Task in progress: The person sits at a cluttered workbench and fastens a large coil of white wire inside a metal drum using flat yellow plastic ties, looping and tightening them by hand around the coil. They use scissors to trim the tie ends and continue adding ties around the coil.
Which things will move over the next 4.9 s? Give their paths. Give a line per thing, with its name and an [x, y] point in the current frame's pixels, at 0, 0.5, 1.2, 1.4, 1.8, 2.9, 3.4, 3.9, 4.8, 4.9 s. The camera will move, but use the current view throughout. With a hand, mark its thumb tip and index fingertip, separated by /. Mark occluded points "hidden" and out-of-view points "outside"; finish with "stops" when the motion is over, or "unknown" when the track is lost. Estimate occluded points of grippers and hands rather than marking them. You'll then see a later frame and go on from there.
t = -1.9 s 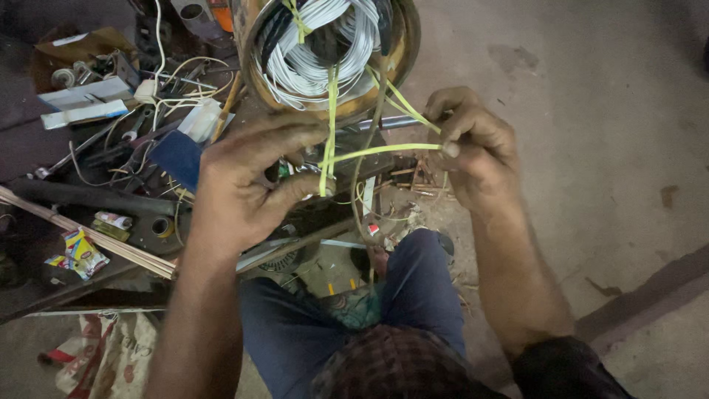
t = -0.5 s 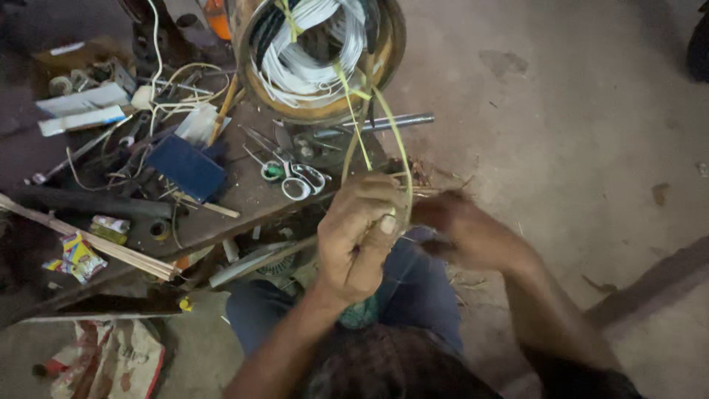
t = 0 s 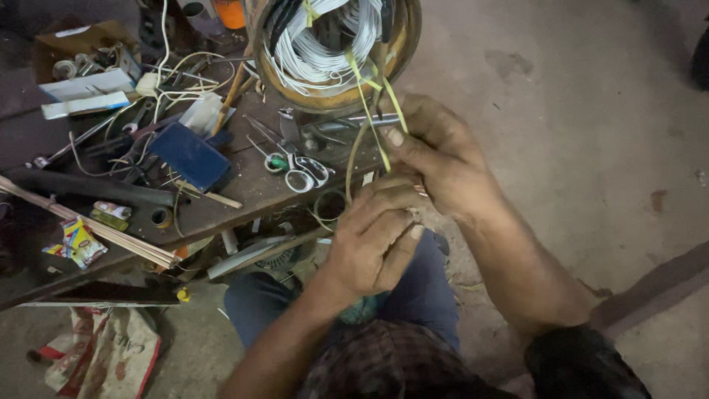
flat yellow plastic tie: [374, 116] [368, 106] [389, 106] [394, 109] [390, 111] [389, 95] [385, 105] [386, 97] [390, 87] [384, 95]
long flat tan cable: [351, 164] [351, 164] [351, 164] [351, 164] [351, 164] [351, 164] [351, 164] [351, 164] [310, 121] [235, 228]
left hand: [418, 226]/[413, 220] [393, 228]/[392, 227] [317, 83]/[316, 67] [317, 79]/[319, 68] [312, 83]/[316, 73] [234, 62]/[238, 45] [300, 73]/[303, 68] [321, 107]/[323, 90] [322, 157]/[333, 111] [314, 150]/[330, 100]
right hand: [394, 135]/[379, 121] [380, 170]/[361, 141] [393, 160]/[384, 150] [399, 163]/[388, 156] [401, 164]/[391, 161] [415, 160]/[399, 159] [406, 170]/[400, 172] [409, 164]/[397, 165] [408, 154]/[409, 157] [389, 142]/[407, 149]

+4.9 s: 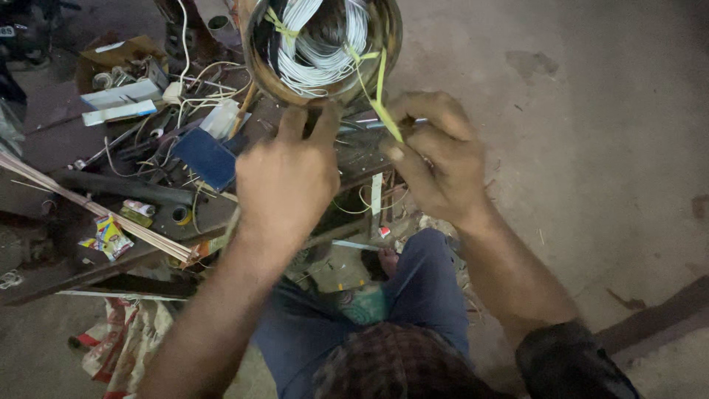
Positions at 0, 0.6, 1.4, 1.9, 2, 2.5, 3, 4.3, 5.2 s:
flat yellow plastic tie: [379, 98] [359, 80] [377, 112] [408, 118] [416, 111] [437, 98] [384, 132] [374, 98] [370, 118]
long flat tan cable: [233, 222] [279, 298] [257, 292] [253, 304] [255, 308] [257, 298] [250, 293] [261, 285] [251, 64]
left hand: [316, 151]/[330, 103] [314, 155]/[331, 118] [314, 125]/[333, 87] [314, 122]/[345, 75] [315, 121]/[345, 75] [312, 122]/[347, 75] [322, 116]/[346, 76] [329, 114]/[332, 85] [306, 110]/[302, 92]
right hand: [384, 143]/[402, 150] [358, 107]/[380, 108] [400, 169]/[401, 179] [417, 199]/[415, 196] [427, 192]/[423, 186] [516, 124]/[483, 133] [415, 192]/[408, 188] [357, 158]/[362, 166] [404, 186]/[395, 188]

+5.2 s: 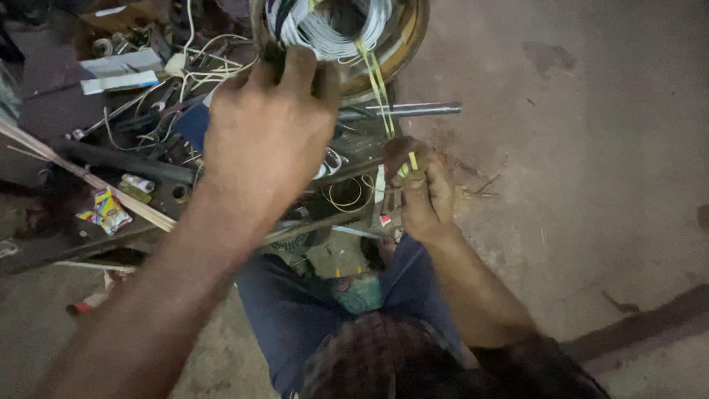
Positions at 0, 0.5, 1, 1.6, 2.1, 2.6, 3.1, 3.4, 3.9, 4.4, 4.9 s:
flat yellow plastic tie: [382, 105] [389, 135] [370, 116] [374, 120] [374, 132] [372, 126] [378, 118] [373, 108] [373, 117] [373, 121] [375, 116]
long flat tan cable: [260, 39] [230, 153] stops
left hand: [316, 93]/[313, 73] [355, 74]/[358, 36] [318, 65]/[319, 56] [329, 51]/[337, 29] [343, 55]/[340, 48] [347, 48]/outside [337, 76]/[359, 39] [382, 119]/[357, 89] [374, 116]/[364, 85] [378, 138]/[372, 120] [378, 141]/[376, 127]
right hand: [413, 180]/[403, 181] [400, 196]/[397, 200] [385, 194]/[387, 201] [395, 203]/[390, 205] [382, 197]/[388, 205] [379, 195]/[382, 200] [402, 191]/[395, 199] [385, 216]/[389, 219] [461, 196]/[446, 192] [432, 221]/[417, 219] [400, 207]/[401, 212]

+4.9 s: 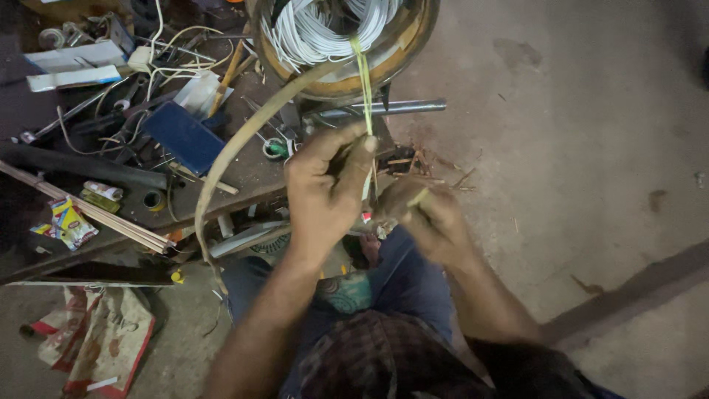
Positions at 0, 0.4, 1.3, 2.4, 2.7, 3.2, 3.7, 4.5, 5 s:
flat yellow plastic tie: [368, 116] [367, 110] [363, 109] [361, 122] [356, 132] [359, 123] [357, 117] [362, 105] [363, 121]
left hand: [373, 143]/[369, 128] [372, 131]/[366, 147] [367, 148]/[363, 163] [369, 155]/[358, 137] [370, 159]/[351, 139] [358, 157]/[363, 160] [349, 149]/[350, 167] [364, 153]/[356, 158] [368, 163]/[365, 165]
right hand: [395, 210]/[395, 214] [406, 187]/[396, 205] [364, 121]/[362, 110] [356, 238]/[348, 228] [352, 252]/[348, 244] [377, 161]/[369, 146] [370, 137]/[376, 112] [368, 137]/[365, 120] [398, 155]/[397, 157]

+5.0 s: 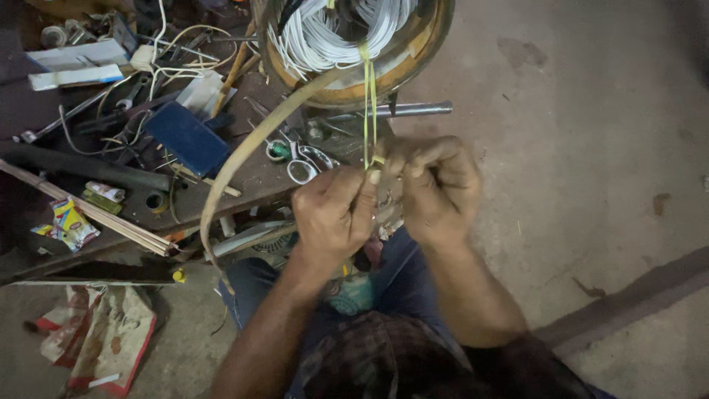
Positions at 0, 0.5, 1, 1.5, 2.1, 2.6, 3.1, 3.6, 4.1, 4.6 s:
flat yellow plastic tie: [370, 127] [382, 140] [373, 122] [365, 103] [375, 95] [367, 78] [353, 106] [363, 95] [357, 96] [363, 133]
left hand: [374, 170]/[370, 171] [370, 202]/[387, 196] [374, 164]/[392, 152] [398, 180]/[398, 158] [365, 158]/[361, 155] [321, 118]/[340, 149] [320, 181]/[344, 183] [350, 184]/[348, 190] [352, 191]/[357, 189] [338, 202]/[352, 195]
right hand: [405, 163]/[404, 165] [441, 201]/[442, 203] [401, 185]/[395, 164] [420, 133]/[399, 146] [470, 102]/[427, 125] [410, 104]/[420, 91] [381, 121]/[382, 106] [404, 103]/[398, 92] [421, 66]/[409, 63] [389, 115]/[419, 137]

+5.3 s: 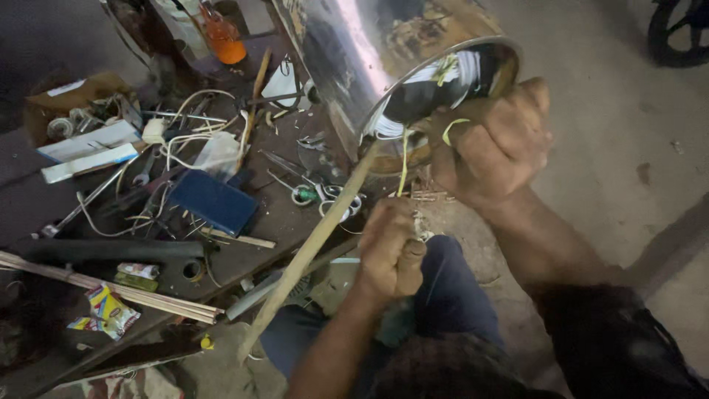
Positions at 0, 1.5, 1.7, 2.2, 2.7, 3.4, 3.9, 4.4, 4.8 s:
flat yellow plastic tie: [405, 150] [397, 152] [388, 143] [385, 141] [384, 146] [392, 142] [399, 136] [399, 131] [394, 132]
left hand: [426, 238]/[419, 242] [427, 251]/[436, 215] [390, 216]/[396, 197] [380, 183]/[353, 163] [370, 179]/[334, 152] [381, 189]/[364, 171] [399, 212]/[388, 156] [398, 199]/[390, 149] [401, 210]/[388, 151]
right hand: [435, 114]/[450, 131] [423, 160]/[459, 126] [420, 163]/[457, 128] [424, 179]/[419, 145] [407, 167]/[427, 157] [412, 134]/[437, 130] [405, 140]/[431, 128] [401, 113]/[443, 119] [411, 117]/[447, 122]

